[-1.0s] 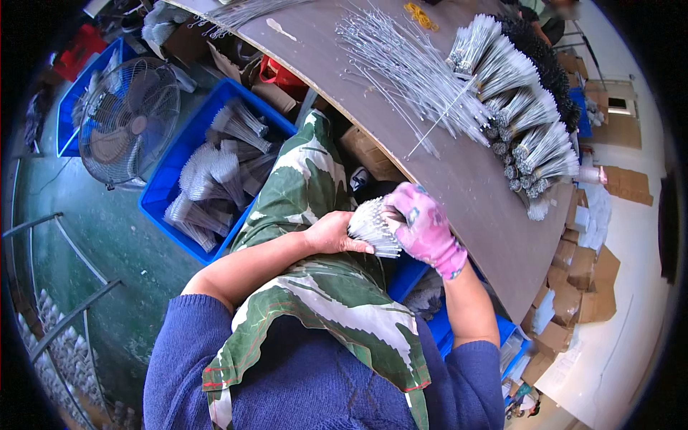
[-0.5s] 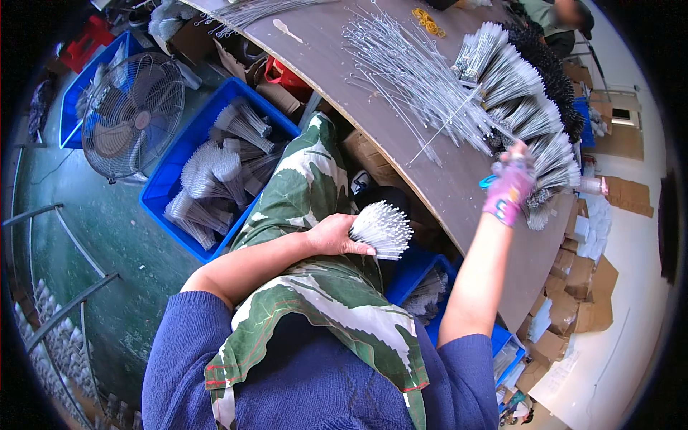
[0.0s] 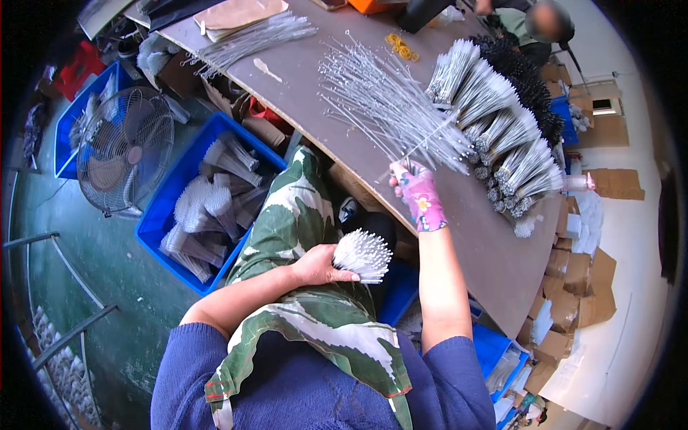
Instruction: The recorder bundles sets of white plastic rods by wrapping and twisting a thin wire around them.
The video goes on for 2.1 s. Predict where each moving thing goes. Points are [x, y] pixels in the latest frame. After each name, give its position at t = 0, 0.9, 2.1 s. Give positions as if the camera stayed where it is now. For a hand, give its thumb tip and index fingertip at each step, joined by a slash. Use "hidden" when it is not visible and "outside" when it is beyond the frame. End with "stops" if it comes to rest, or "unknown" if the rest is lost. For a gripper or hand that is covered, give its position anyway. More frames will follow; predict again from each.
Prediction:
bundle of white plastic rods: [360, 256] [361, 254] [344, 247]
left hand: [356, 281]/[350, 259] [355, 280]/[352, 256] [342, 271]/[356, 251]
right hand: [392, 163]/[392, 170] [383, 179]/[374, 180] [376, 252]/[366, 243]

